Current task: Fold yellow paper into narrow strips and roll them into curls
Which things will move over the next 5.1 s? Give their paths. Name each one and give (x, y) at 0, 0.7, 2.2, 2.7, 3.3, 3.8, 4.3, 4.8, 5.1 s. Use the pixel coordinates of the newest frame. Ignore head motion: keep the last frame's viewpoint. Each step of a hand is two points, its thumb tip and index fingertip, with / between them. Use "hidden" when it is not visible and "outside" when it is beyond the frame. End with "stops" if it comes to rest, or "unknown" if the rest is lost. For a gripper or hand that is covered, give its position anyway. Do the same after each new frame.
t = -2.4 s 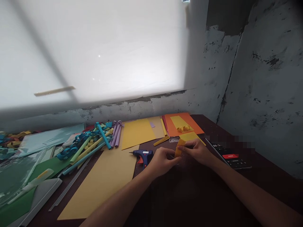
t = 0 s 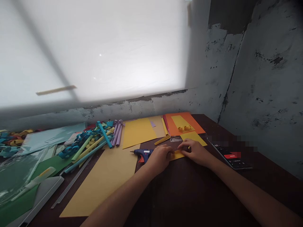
left hand: (169, 154)/(175, 155) (172, 158)/(172, 162) (167, 155)/(171, 156) (173, 166)/(172, 165) (183, 169)/(177, 159) (183, 169)/(174, 156) (178, 165)/(171, 160) (174, 170)/(170, 175) (173, 169)/(171, 173)
right hand: (180, 150)/(178, 150) (182, 155)/(181, 158) (177, 151)/(177, 151) (178, 151)/(177, 153) (180, 150)/(177, 152) (183, 151)/(176, 152) (184, 150)/(177, 151) (183, 154)/(177, 159) (185, 152)/(183, 157)

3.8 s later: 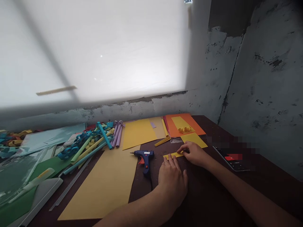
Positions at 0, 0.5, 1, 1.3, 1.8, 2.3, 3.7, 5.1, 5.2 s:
left hand: (184, 171)/(175, 157) (179, 167)/(172, 161) (174, 172)/(171, 177) (174, 170)/(172, 175) (171, 157)/(169, 161) (166, 157)/(168, 160) (172, 151)/(176, 154) (173, 152)/(177, 153) (174, 152)/(178, 155)
right hand: (183, 152)/(177, 153) (185, 151)/(177, 152) (183, 156)/(177, 160) (186, 154)/(184, 158) (182, 156)/(179, 159) (181, 153)/(176, 154) stops

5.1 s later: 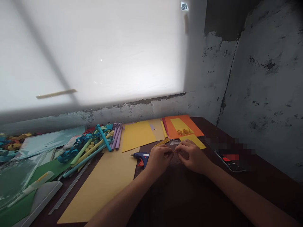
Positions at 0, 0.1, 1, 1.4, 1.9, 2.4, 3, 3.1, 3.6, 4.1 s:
left hand: (172, 153)/(176, 155) (173, 154)/(177, 156) (172, 155)/(177, 156) (172, 156)/(177, 156) (173, 158)/(177, 157) (171, 157)/(175, 158) (168, 156)/(171, 159) stops

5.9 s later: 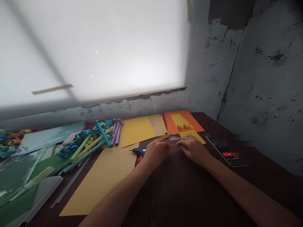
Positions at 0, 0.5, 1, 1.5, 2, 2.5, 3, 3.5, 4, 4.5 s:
narrow folded yellow paper strip: (173, 145) (174, 141) (167, 131) (164, 136) hidden hidden hidden hidden hidden hidden
small yellow paper sheet: (194, 136) (194, 136) (194, 136) (189, 138) (175, 132) (168, 131) (169, 135) (167, 132) (168, 141) (168, 140)
right hand: (179, 144)/(177, 146) (182, 140)/(180, 143) (176, 129)/(174, 129) (183, 141)/(185, 133) (176, 127)/(173, 126) (169, 130)/(169, 131) (169, 133)/(165, 134) (170, 132)/(169, 127) (168, 134)/(168, 130) (168, 132)/(169, 132)

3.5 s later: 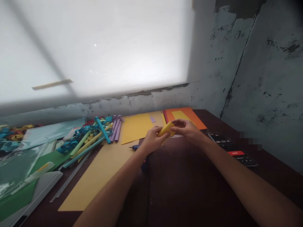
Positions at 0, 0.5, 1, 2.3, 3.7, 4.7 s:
small yellow paper sheet: (166, 129) (167, 139) (166, 138) (166, 138) (165, 137) (168, 134)
right hand: (170, 129)/(169, 124) (168, 131)/(168, 127) (168, 129)/(169, 129) (168, 128)/(169, 129) (168, 128)/(169, 128) (170, 122)/(169, 128)

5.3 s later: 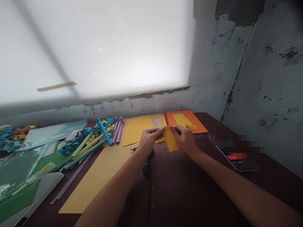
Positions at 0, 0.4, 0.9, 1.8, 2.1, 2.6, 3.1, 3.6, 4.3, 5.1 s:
small yellow paper sheet: (171, 139) (172, 139) (173, 138) (174, 135) (175, 134) (177, 131) (178, 131) (175, 133) (169, 147) (170, 135)
left hand: (166, 128)/(167, 129) (166, 128)/(166, 129) (169, 131)/(169, 133) (174, 137)/(173, 139) (175, 138)/(173, 142) (177, 141)/(174, 145) (177, 142)/(175, 146) (175, 139)/(174, 144) (171, 136)/(169, 141) (170, 142)/(170, 129)
right hand: (170, 127)/(169, 132) (170, 127)/(169, 133) (172, 125)/(171, 132) (174, 123)/(172, 129) (176, 122)/(173, 127) (178, 120)/(176, 125) (179, 120)/(176, 125) (177, 121)/(176, 128) (169, 135)/(169, 138) (174, 132)/(175, 131)

